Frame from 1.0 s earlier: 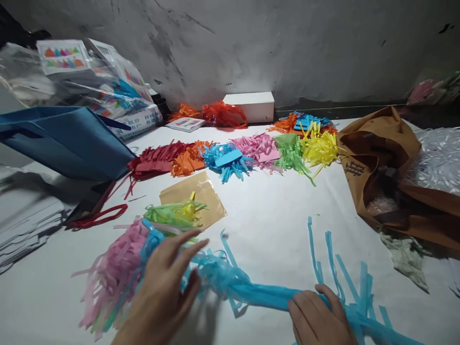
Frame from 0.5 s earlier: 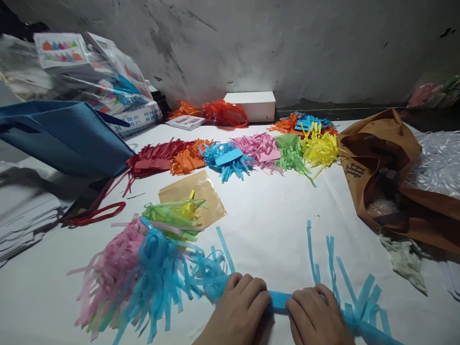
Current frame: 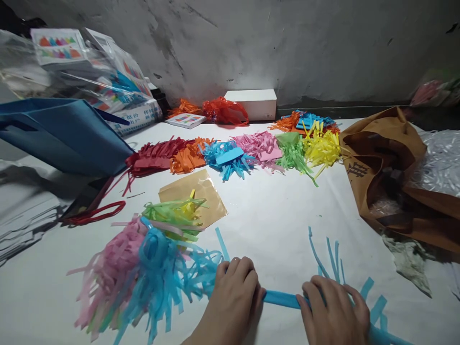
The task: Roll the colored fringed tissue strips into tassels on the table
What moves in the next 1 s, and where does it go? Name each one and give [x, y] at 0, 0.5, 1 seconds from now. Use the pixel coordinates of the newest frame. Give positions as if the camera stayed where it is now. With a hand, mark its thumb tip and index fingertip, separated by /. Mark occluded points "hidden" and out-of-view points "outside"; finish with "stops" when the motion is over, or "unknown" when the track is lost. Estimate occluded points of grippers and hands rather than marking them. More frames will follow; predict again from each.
blue fringed tissue strip: [280, 299] [271, 302] [281, 303]
left hand: [255, 284]/[258, 291] [262, 294]/[265, 306] [256, 289]/[260, 299]

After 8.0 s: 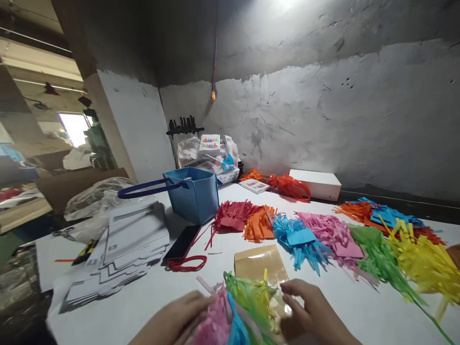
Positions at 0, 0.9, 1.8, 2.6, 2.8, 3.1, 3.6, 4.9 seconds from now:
left hand: [209, 309]/[219, 307] [241, 243]/[243, 237] [262, 236]/[261, 233] [260, 241]/[260, 242] [267, 247]/[274, 242] [266, 245]/[266, 248] [260, 243]/[261, 247] [268, 243]/[266, 245]
right hand: [282, 294]/[278, 290] [261, 239]/[264, 238] [269, 237]/[271, 237] [277, 244]/[270, 240] [277, 249]/[269, 251] [272, 240]/[271, 242] [266, 240]/[268, 241] [271, 230]/[271, 228]

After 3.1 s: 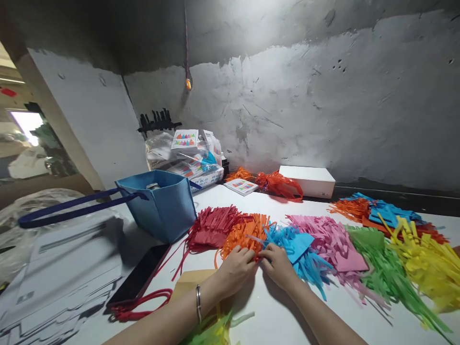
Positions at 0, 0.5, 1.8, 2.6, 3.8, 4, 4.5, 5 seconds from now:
left hand: [254, 265]/[254, 268] [246, 263]/[247, 267] [255, 262]/[253, 265] [256, 258]/[258, 262] [253, 256]/[253, 263] [254, 257]/[254, 263] [252, 255]/[253, 263] [253, 251]/[255, 260]
right hand: [261, 257]/[260, 259] [254, 257]/[257, 258] [259, 244]/[260, 240] stops

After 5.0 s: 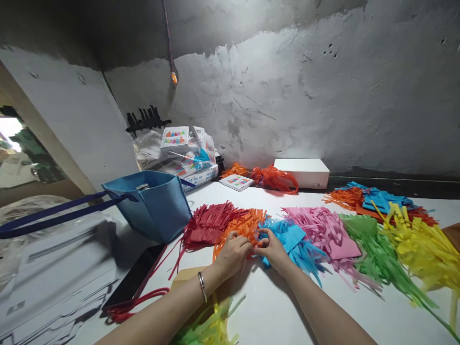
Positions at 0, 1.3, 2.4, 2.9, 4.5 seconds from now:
orange fringed tissue strip: hidden hidden [64, 282] hidden outside
stack of orange fringed tissue: [241, 228] [241, 228] [247, 211] [253, 220] [253, 220]
left hand: [248, 245]/[251, 253] [248, 254]/[248, 258] [10, 270]/[6, 270] unknown
right hand: [254, 238]/[254, 234] [255, 253]/[258, 251] [256, 211]/[257, 204] unknown

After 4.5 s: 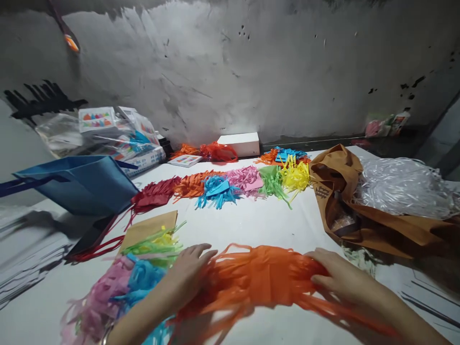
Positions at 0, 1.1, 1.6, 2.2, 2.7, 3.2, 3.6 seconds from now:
orange fringed tissue strip: [267, 276] [268, 265] [263, 270] [270, 279] [265, 275] [264, 278] [268, 282]
right hand: [322, 279]/[306, 268] [283, 281]/[278, 284] [272, 289]/[267, 282] [285, 276]/[279, 287] [286, 263]/[273, 254] [273, 273]/[269, 280] [284, 274]/[281, 284]

